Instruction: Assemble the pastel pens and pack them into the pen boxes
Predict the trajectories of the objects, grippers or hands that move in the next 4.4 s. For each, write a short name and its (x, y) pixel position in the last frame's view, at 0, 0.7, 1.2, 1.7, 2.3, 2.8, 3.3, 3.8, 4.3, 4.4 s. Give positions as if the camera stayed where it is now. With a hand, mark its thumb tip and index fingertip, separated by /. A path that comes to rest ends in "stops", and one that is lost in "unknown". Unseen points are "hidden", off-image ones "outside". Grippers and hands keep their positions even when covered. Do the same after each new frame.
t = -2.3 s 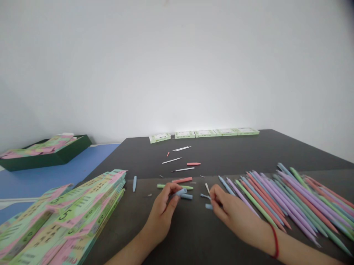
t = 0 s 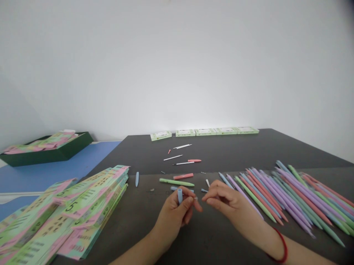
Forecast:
blue pen upper barrel: (180, 196) (186, 203) (193, 212) (185, 202) (187, 210) (173, 190) (183, 194) (188, 201) (186, 199) (186, 198)
small blue pen plunger: (197, 198) (206, 207) (210, 214) (202, 204) (202, 207) (207, 192) (203, 195) (206, 192) stops
small white pen mechanism: (207, 183) (207, 183) (207, 183) (207, 183) (207, 183) (207, 183) (207, 183) (207, 183) (199, 180) (199, 180)
left hand: (195, 197)/(194, 198) (201, 204)/(199, 207) (208, 215)/(204, 221) (198, 203)/(197, 207) (198, 209)/(201, 216) (182, 190)/(183, 192) (185, 197)/(188, 199) (187, 204)/(190, 204) (188, 202)/(189, 198) (188, 201)/(188, 199)
right hand: (206, 200)/(204, 206) (211, 205)/(199, 190) (209, 220)/(194, 191) (207, 207)/(206, 211) (203, 208)/(205, 217) (213, 195)/(214, 198) (211, 196)/(211, 199) (215, 189)/(214, 191) (207, 181)/(204, 180) (207, 182)/(204, 182)

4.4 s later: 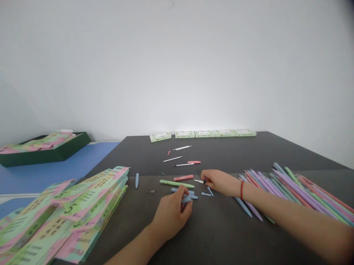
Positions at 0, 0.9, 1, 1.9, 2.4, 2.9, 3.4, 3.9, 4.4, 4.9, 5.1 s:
blue pen barrel with clip: (183, 191) (178, 192) (179, 189) (186, 171) stops
green pen: (177, 184) (177, 184) (176, 184) (176, 169) (176, 174) stops
pink pen barrel with clip: (184, 177) (184, 177) (184, 177) (184, 177) (184, 177) (181, 165) (182, 164) (190, 192) (191, 198) stops
pink tapered pen barrel: (194, 162) (194, 162) (194, 162) (194, 162) (192, 158) (193, 164) (196, 163) (208, 189) (211, 196) stops
small white pen mechanism: (199, 181) (201, 191) (200, 191) (197, 188) stops
left hand: (188, 203)/(189, 200) (188, 205)/(189, 204) (187, 200)/(188, 199) (170, 169)/(167, 162) (171, 151)/(169, 147) (175, 167)/(173, 166) (176, 168)/(175, 169) (176, 199)/(177, 198) (178, 205)/(179, 204) (179, 206)/(180, 204) (178, 201)/(179, 202)
right hand: (207, 184)/(204, 183) (207, 191)/(206, 194) (198, 189)/(197, 191) (199, 160)/(198, 156) (192, 160)/(193, 158) (197, 163)/(197, 165) (200, 164)/(199, 166) (213, 191)/(210, 195) (216, 200)/(212, 203) (212, 196)/(214, 207) (211, 195)/(210, 207)

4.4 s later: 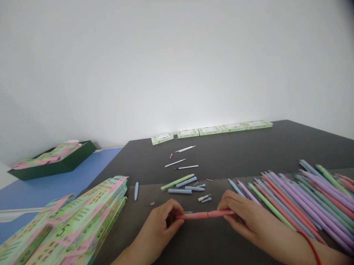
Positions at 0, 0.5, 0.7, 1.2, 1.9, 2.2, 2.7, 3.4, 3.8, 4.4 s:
pink pen barrel with clip: (195, 216) (194, 215) (195, 214) (195, 213) (195, 214) (194, 213) (187, 213) (187, 214) (190, 215) (192, 157)
pink tapered pen barrel: (219, 213) (218, 212) (217, 215) (217, 214) (217, 214) (216, 213) (212, 212) (212, 217) (211, 216) (203, 155)
left hand: (180, 221)/(182, 219) (182, 222)/(183, 220) (180, 217)/(181, 219) (181, 216)/(182, 218) (180, 215)/(182, 218) (179, 214)/(180, 217) (181, 218)/(181, 215) (182, 217)/(181, 213) (187, 222)/(185, 212) (183, 214)/(186, 210)
right hand: (226, 215)/(221, 219) (220, 211)/(224, 225) (220, 209)/(220, 223) (220, 212)/(224, 224) (220, 209)/(222, 223) (220, 208)/(225, 225) (219, 213)/(225, 224) (218, 218)/(219, 230) (218, 217)/(217, 223) (206, 154)/(205, 153)

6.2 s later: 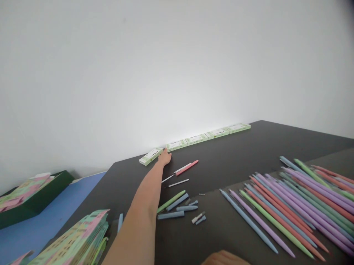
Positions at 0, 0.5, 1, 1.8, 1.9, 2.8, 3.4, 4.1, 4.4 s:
green pen: (171, 201) (171, 201) (171, 201) (186, 171) (188, 168) (181, 164) stops

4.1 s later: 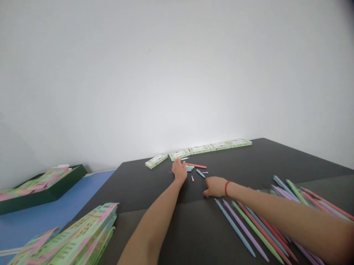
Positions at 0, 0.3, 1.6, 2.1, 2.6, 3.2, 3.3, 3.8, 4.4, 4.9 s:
pink pen barrel with clip: (191, 164) (191, 164) (184, 159) (184, 157) hidden hidden hidden hidden hidden hidden
pink tapered pen barrel: (201, 166) (201, 166) (190, 160) (191, 157) hidden hidden hidden hidden hidden hidden
bunch of pastel pens: (288, 213) (288, 213) (288, 213) (288, 213) (312, 229) (288, 232) (286, 235) (279, 254) outside (291, 263)
green and pink pen box: (87, 230) (87, 230) (87, 230) (87, 230) (87, 230) (87, 230) (87, 230) (87, 230) (97, 230) (166, 261)
left hand: (188, 165)/(184, 161) (194, 191)/(182, 173) (186, 164)/(183, 160) (184, 181)/(185, 173) (233, 228)/(223, 204) (259, 224)/(238, 199) (258, 226)/(238, 200) (263, 238)/(235, 205) (111, 239)/(107, 223) outside

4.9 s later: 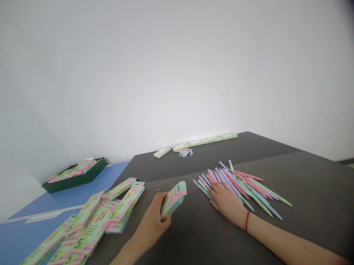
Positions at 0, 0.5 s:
green and pink pen box: (174, 199) (197, 216)
left hand: (165, 213)/(169, 195) (193, 228)/(206, 216)
right hand: (211, 200)/(208, 192) (210, 211)/(208, 210)

